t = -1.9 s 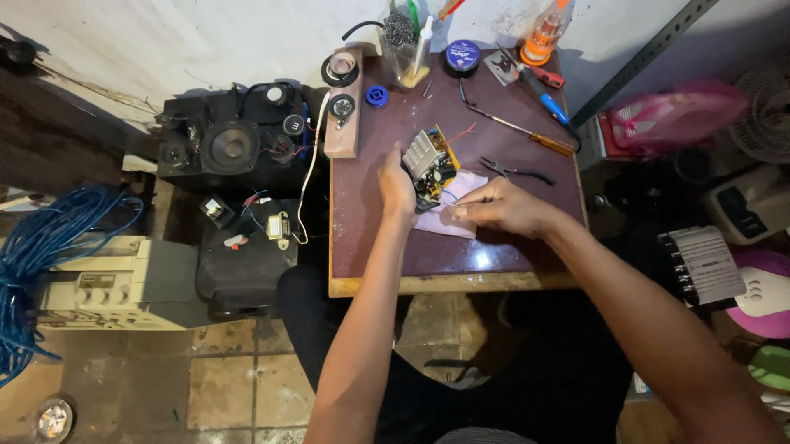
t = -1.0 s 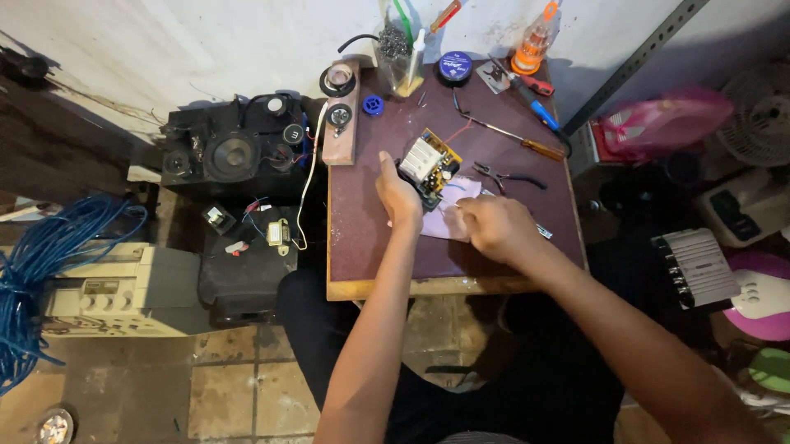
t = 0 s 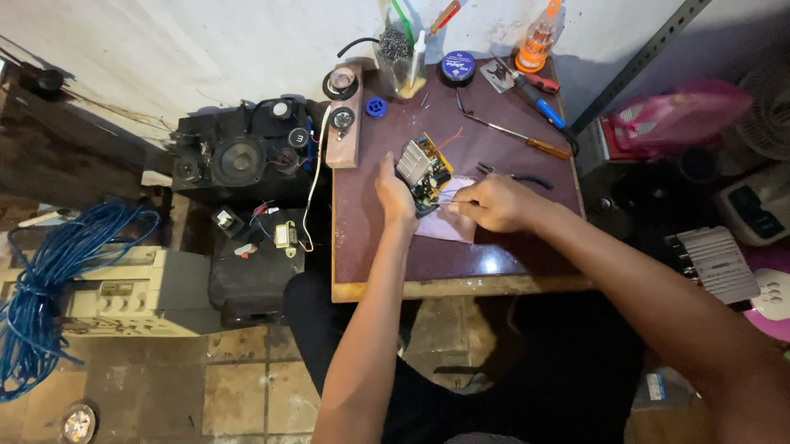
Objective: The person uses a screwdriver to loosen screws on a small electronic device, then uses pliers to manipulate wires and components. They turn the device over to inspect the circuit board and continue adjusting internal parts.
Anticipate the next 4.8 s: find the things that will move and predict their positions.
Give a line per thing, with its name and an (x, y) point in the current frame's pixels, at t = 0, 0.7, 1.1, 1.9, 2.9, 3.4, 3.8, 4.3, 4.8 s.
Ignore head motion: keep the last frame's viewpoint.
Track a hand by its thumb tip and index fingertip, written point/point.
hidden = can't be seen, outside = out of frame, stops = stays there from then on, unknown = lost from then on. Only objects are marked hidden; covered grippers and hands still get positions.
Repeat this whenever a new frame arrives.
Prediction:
left hand: (401, 149)/(414, 155) (392, 148)/(406, 150) (396, 158)/(417, 165) (402, 155)/(411, 168) (381, 160)/(401, 164) (381, 179)/(408, 172) (380, 177)/(400, 170) (393, 181)/(395, 171) (398, 162)/(412, 165)
right hand: (457, 208)/(462, 214) (457, 209)/(457, 210) (469, 213)/(471, 216) (458, 209)/(474, 212) (475, 209)/(475, 206) (436, 197)/(447, 191) (444, 198)/(447, 196) (441, 194)/(446, 197) (446, 197)/(450, 206)

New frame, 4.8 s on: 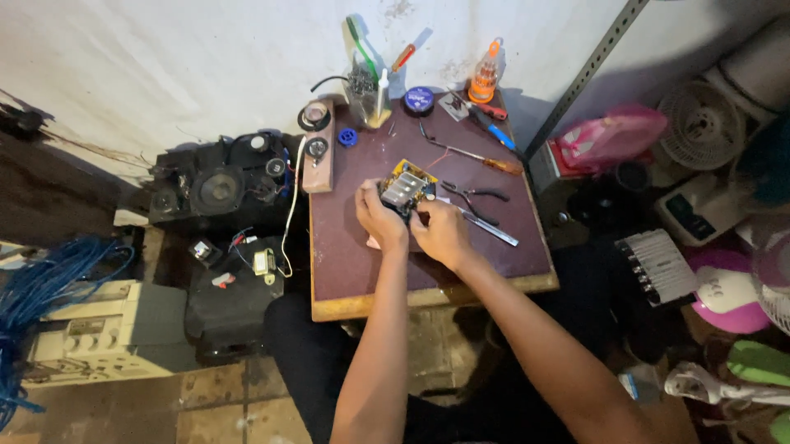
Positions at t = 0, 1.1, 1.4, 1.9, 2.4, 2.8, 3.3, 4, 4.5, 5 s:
small amplifier circuit board with heatsink and black panel: (406, 189) (389, 202) (404, 214) (411, 216) (412, 206) (415, 203) (427, 192) (409, 208) (404, 228) (421, 235)
left hand: (369, 183)/(382, 186) (361, 197)/(371, 184) (379, 209)/(394, 196) (390, 198)/(404, 194) (385, 199)/(405, 184) (391, 201)/(417, 189) (394, 187)/(416, 181) (389, 219)/(434, 191) (404, 202)/(448, 180) (411, 197)/(454, 186)
right hand: (414, 213)/(419, 222) (445, 211)/(444, 209) (447, 218)/(444, 212) (444, 227)/(439, 228) (448, 219)/(445, 218) (447, 214)/(445, 210) (454, 209)/(454, 205) (422, 239)/(445, 194) (418, 258)/(445, 195) (424, 265)/(447, 197)

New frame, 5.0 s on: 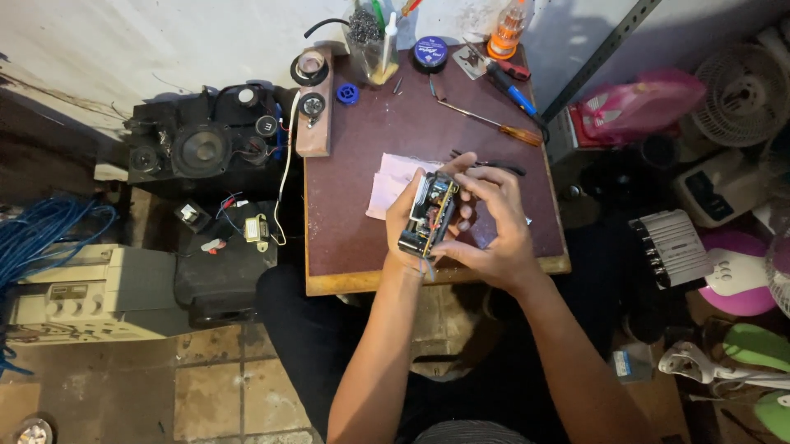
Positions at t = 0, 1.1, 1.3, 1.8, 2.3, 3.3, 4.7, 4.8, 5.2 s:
small amplifier circuit board with heatsink and black panel: (428, 215) (493, 175) (496, 184) (505, 193) (513, 190) (506, 172) (454, 155) (449, 156) (452, 163)
left hand: (418, 169)/(468, 158) (487, 204)/(438, 155) (523, 241)/(434, 158) (538, 247)/(448, 180) (546, 229)/(454, 188) (540, 224)/(465, 170) (414, 180)/(463, 195) (405, 165)/(461, 182) (410, 169)/(495, 193)
right hand: (430, 251)/(462, 175) (519, 174)/(499, 148) (544, 171)/(500, 140) (567, 175)/(489, 141) (567, 190)/(484, 144) (526, 142)/(486, 129) (482, 172)/(486, 143) (466, 192)/(466, 161) (474, 172)/(473, 162)

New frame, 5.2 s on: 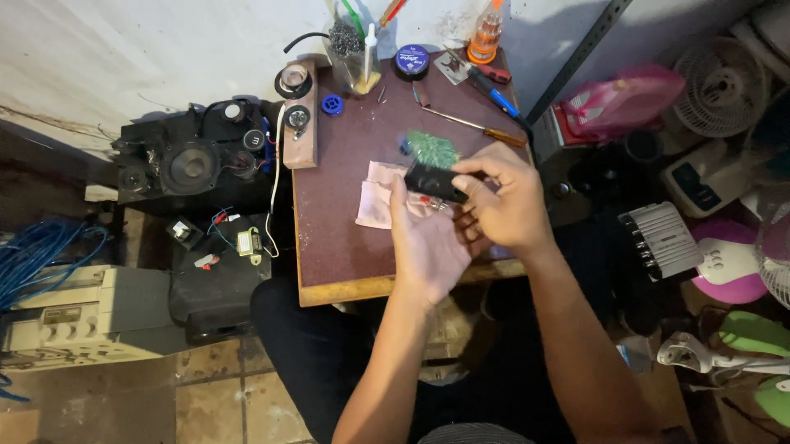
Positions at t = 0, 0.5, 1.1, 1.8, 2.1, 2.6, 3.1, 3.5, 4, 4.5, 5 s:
small amplifier circuit board with heatsink and black panel: (434, 168) (440, 174) (422, 170) (428, 151) (435, 162) (427, 162) (428, 172) (419, 171) (414, 170) (449, 173) (377, 167)
left hand: (392, 175)/(478, 194) (437, 191)/(424, 184) (430, 191)/(408, 193) (433, 194)/(401, 191) (423, 200)/(404, 201) (435, 202)/(391, 183) (424, 209)/(384, 174) (419, 207)/(384, 175) (419, 202)/(378, 184) (439, 243)/(381, 174) (330, 175)/(374, 158)
right hand: (457, 176)/(455, 166) (462, 173)/(461, 159) (452, 192)/(444, 168) (450, 185)/(449, 184) (459, 179)/(452, 191) (455, 185)/(441, 194) (450, 191)/(435, 201) (449, 191)/(429, 202) (432, 195)/(440, 182) (454, 181)/(471, 140) (425, 151)/(427, 150)

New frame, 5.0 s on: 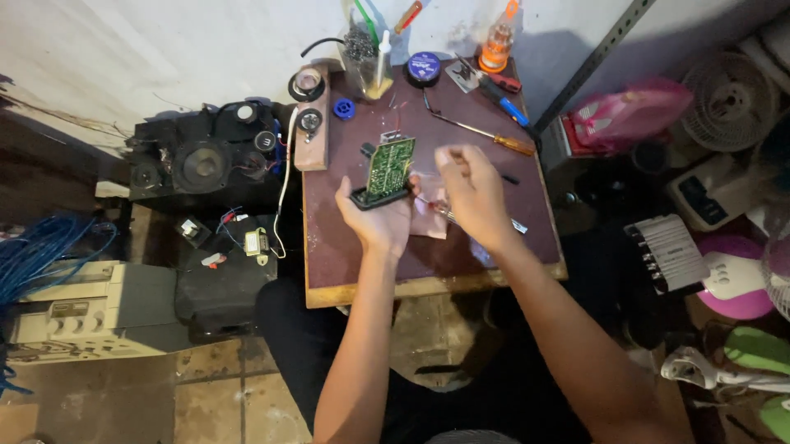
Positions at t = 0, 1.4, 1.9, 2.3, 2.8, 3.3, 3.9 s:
small amplifier circuit board with heatsink and black panel: (388, 171) (385, 177) (383, 174) (379, 170) (383, 173) (388, 186) (394, 200)
small screwdriver with red collar: (436, 206) (399, 216) (394, 214) (392, 210) (391, 212) (447, 211) (446, 215)
left hand: (341, 178)/(384, 162) (341, 186)/(388, 168) (355, 186)/(383, 172) (347, 185)/(385, 169) (347, 178)/(384, 167) (345, 182)/(389, 173) (352, 184)/(399, 184)
right hand: (436, 158)/(437, 156) (411, 218)/(402, 216) (400, 220)/(396, 223) (397, 213)/(399, 211) (395, 218)/(404, 218) (444, 216)/(445, 210) (444, 220)/(448, 222)

